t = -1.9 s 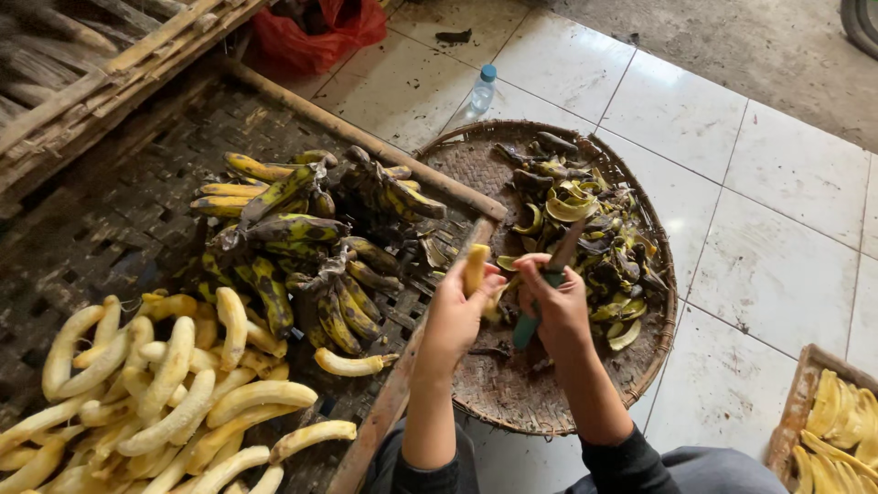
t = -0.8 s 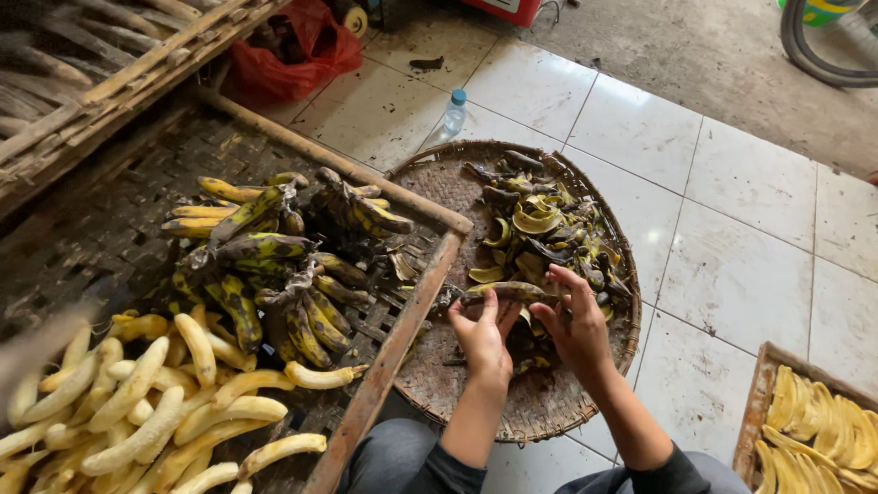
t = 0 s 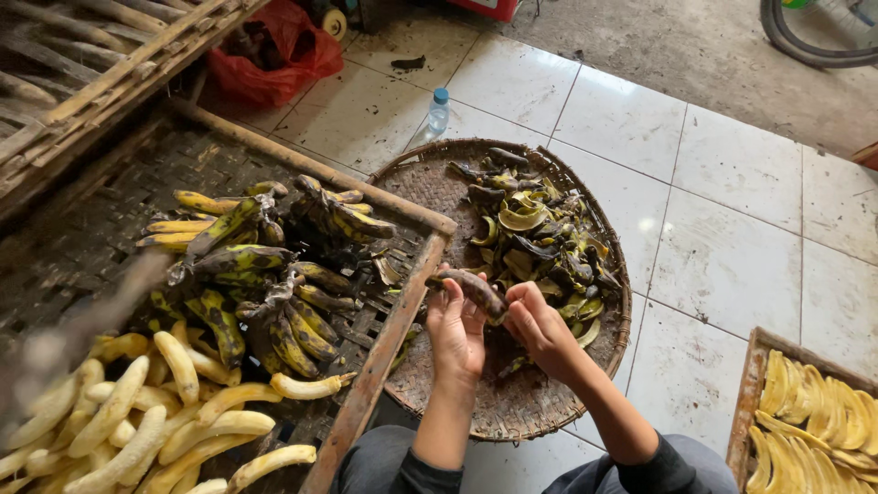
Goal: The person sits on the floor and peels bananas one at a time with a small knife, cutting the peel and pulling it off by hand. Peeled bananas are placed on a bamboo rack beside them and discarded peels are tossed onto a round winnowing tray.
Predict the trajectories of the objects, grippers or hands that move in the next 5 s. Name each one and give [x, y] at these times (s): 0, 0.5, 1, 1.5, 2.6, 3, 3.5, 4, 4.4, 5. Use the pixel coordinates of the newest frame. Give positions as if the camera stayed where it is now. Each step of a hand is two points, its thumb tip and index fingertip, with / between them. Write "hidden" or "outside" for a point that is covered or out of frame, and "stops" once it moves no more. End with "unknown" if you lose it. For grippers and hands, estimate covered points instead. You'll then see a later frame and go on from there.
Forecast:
small knife with teal handle: hidden hidden hidden [559, 361] [626, 346] [430, 431] [497, 401] [573, 366] [574, 393] [577, 432]
dark-skinned banana with golden flesh: [471, 288] [518, 357] [492, 329] [512, 338] [487, 350] [143, 380] [66, 444] stops
small green banana: hidden hidden hidden hidden hidden hidden hidden [508, 374] [512, 388] [523, 407]
left hand: [456, 282]/[453, 266] [534, 369]/[539, 346] [479, 321]/[481, 311] [518, 354]/[499, 321] [486, 383]/[480, 355] [129, 420]/[81, 408] [402, 361]/[385, 340] [499, 370]/[501, 355] [518, 399]/[515, 373] [509, 422]/[505, 388]
right hand: [512, 304]/[507, 304] [612, 264]/[612, 263] [503, 329]/[504, 327] [531, 334]/[521, 332] [615, 318]/[601, 318] [388, 433]/[373, 412] [419, 416]/[436, 397] [571, 371]/[566, 342] [555, 382]/[550, 365] [571, 384]/[549, 409]

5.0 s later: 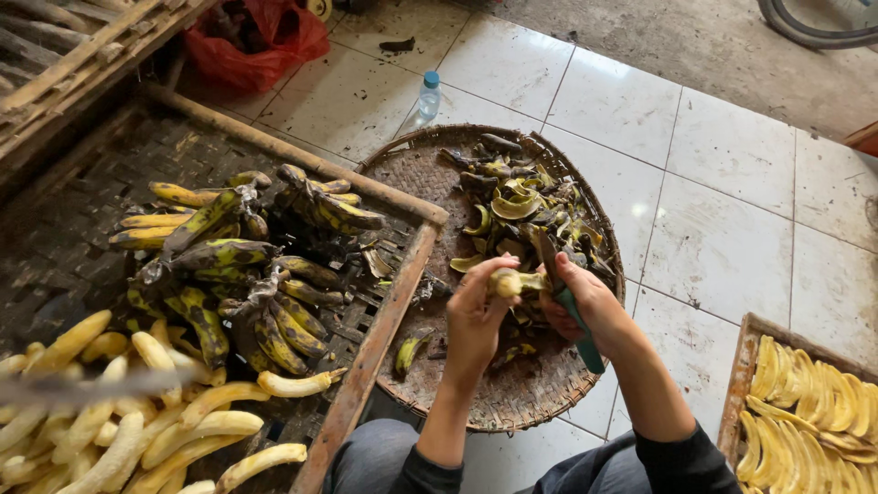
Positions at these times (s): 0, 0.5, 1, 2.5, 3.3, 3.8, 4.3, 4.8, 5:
small knife with teal handle: [568, 302] hidden hidden hidden hidden [570, 339] [540, 323] [558, 315] [565, 312]
small green banana: [516, 283] [468, 285] [477, 292] outside stops
curved green banana with dark tip: [407, 353] [407, 353] [407, 353] [488, 336] [526, 305] [537, 326] [482, 311] [508, 312] [526, 314]
left hand: [502, 287]/[497, 256] [467, 277]/[460, 252] [463, 282]/[469, 276] [473, 358]/[434, 295] [529, 327]/[509, 300] [524, 333]/[531, 313] [464, 311]/[484, 294] [491, 322]/[500, 308] [517, 325]/[512, 311]
right hand: [561, 256]/[541, 286] [492, 290]/[499, 270] [496, 283]/[498, 288] [479, 355]/[481, 321] [560, 309]/[552, 293] [571, 297]/[550, 324] [515, 322]/[518, 310] [528, 315]/[529, 315] [551, 304]/[544, 306]

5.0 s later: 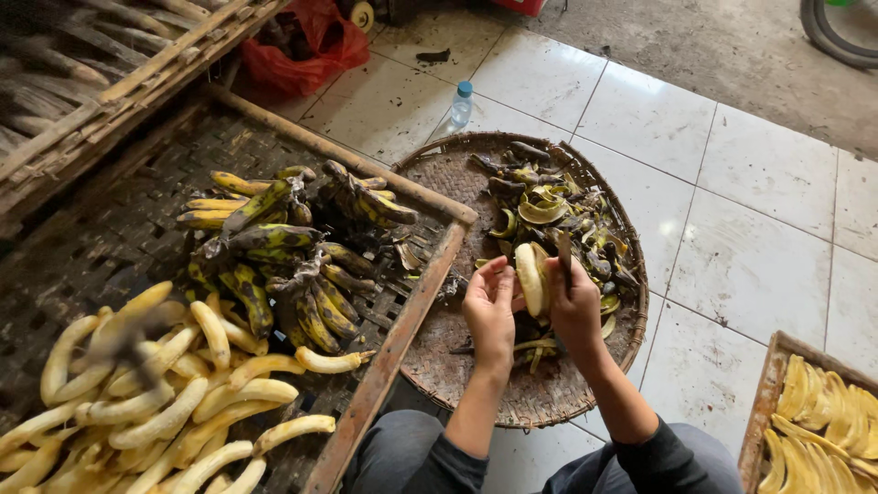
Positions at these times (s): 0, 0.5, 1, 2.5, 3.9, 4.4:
small knife with teal handle: [565, 268] [584, 298] hidden [584, 226] [658, 187] [618, 215]
curved green banana with dark tip: [530, 279] [535, 275] [417, 275] [316, 279] stops
thick dark mottled banana: hidden hidden hidden [540, 224] [568, 224] [582, 221]
banana peel with pale inside: hidden [543, 275] [567, 299] [590, 317] stops
left hand: [517, 277]/[513, 268] [559, 278]/[551, 264] [450, 242]/[448, 236] [557, 220]/[548, 220] [575, 226]/[565, 219] [590, 224]/[580, 220]
right hand: [551, 258]/[545, 262] [585, 258]/[563, 269] [557, 259]/[558, 255] [571, 237]/[570, 215] [666, 182]/[659, 187] [603, 205]/[598, 212]

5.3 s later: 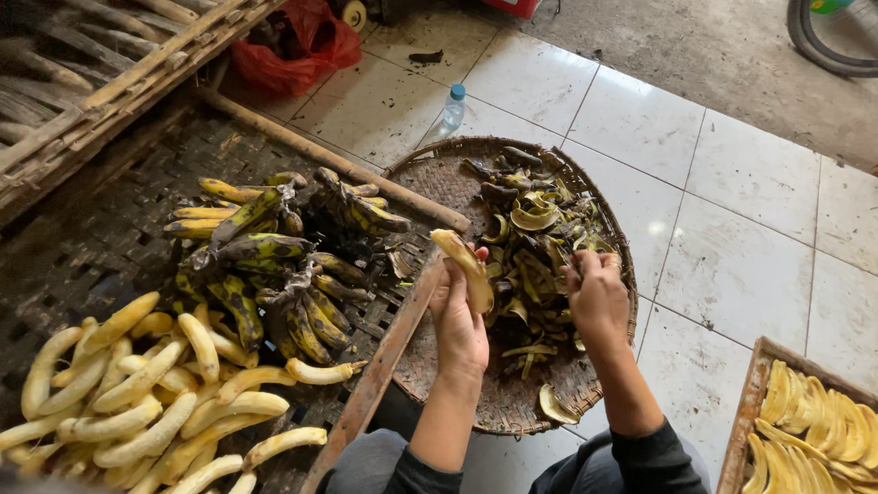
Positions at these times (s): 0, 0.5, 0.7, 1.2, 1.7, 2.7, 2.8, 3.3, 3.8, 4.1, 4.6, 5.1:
small knife with teal handle: [565, 302] [552, 302] [587, 292] [439, 302] [472, 324] [547, 329] [558, 326] [565, 316] [571, 306] [537, 299] [546, 289] [558, 277]
thick dark mottled banana: [465, 269] [508, 279] [515, 283] [164, 385] [194, 369] [209, 374] stops
slim green banana: hidden hidden hidden hidden hidden [506, 294] [512, 298] [538, 293] [546, 289] [497, 268] [496, 279] [477, 276]
left hand: [455, 266]/[467, 248] [529, 283]/[531, 281] [511, 276]/[491, 254] [114, 371]/[109, 376] [164, 380]/[159, 385] [495, 289]/[460, 289] [520, 288]/[502, 275] [531, 302]/[528, 276] [537, 292]/[541, 273] [500, 268]/[494, 242] [484, 272]/[489, 254] [493, 272]/[482, 258]
right hand: [558, 263]/[573, 258] [532, 289]/[526, 285] [571, 271]/[561, 273] [407, 288]/[429, 283] [441, 317]/[425, 294] [516, 299]/[510, 298] [526, 305]/[518, 298] [551, 304]/[551, 280] [566, 272]/[554, 283] [528, 286]/[533, 304] [515, 278]/[515, 278] [552, 251]/[540, 264]

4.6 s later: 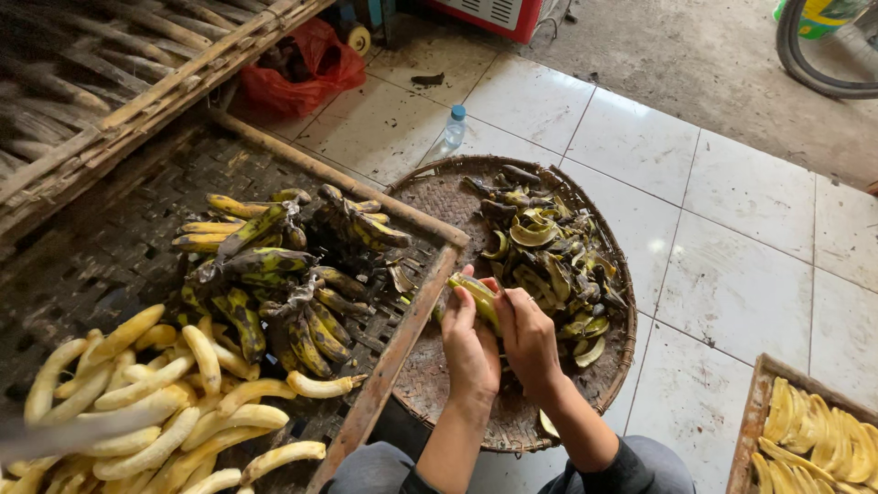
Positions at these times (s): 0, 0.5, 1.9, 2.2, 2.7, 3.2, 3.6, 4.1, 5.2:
small knife with teal handle: [541, 310] [554, 296] hidden hidden hidden hidden [583, 322] [569, 343] [576, 304]
slim green banana: [477, 298] [457, 293] [65, 406] stops
small blackened banana: hidden hidden hidden hidden [495, 276] [546, 301] [560, 309] [492, 279] [459, 296]
left hand: [462, 289]/[471, 267] [475, 290]/[463, 272] [241, 321]/[198, 317] [453, 280]/[446, 268] [507, 272]/[507, 267] [549, 308]/[544, 293] [554, 315]/[560, 290] [507, 289]/[499, 262] [456, 288]/[458, 280]
right hand: [501, 296]/[501, 296] [547, 263]/[532, 279] [411, 306]/[425, 276] [446, 262]/[426, 269] [513, 327]/[517, 303] [573, 299]/[561, 291] [590, 290]/[565, 303] [546, 295]/[540, 324] [586, 260]/[571, 270]

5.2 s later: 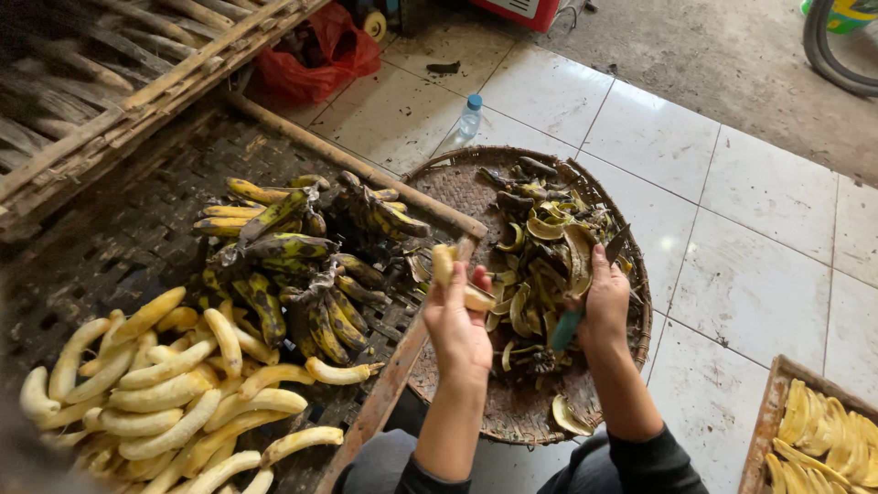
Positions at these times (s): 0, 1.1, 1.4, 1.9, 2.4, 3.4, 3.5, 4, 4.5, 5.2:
small knife with teal handle: [587, 292] [496, 321] [525, 282] [543, 273] [561, 263] [579, 240] [583, 240] [565, 271] [563, 254] [555, 265]
small blackened banana: [457, 279] [322, 422] stops
green banana with dark patches: hidden hidden hidden hidden [539, 250] [569, 248] [571, 248] [528, 227] [535, 251] [535, 258]
left hand: [453, 269]/[456, 261] [309, 279]/[284, 274] [466, 276]/[455, 268] [457, 251]/[454, 244] [531, 271]/[518, 225] [558, 253]/[568, 234] [557, 255]/[570, 234] [536, 234]/[526, 214] [522, 241]/[532, 228] [519, 246]/[525, 239]
right hand: [601, 243]/[583, 254] [468, 268]/[471, 289] [504, 276]/[500, 270] [471, 262]/[507, 264] [531, 250]/[540, 231] [590, 235]/[578, 240] [594, 229]/[577, 240] [562, 253]/[561, 276] [550, 246]/[546, 244] [545, 245]/[535, 242]

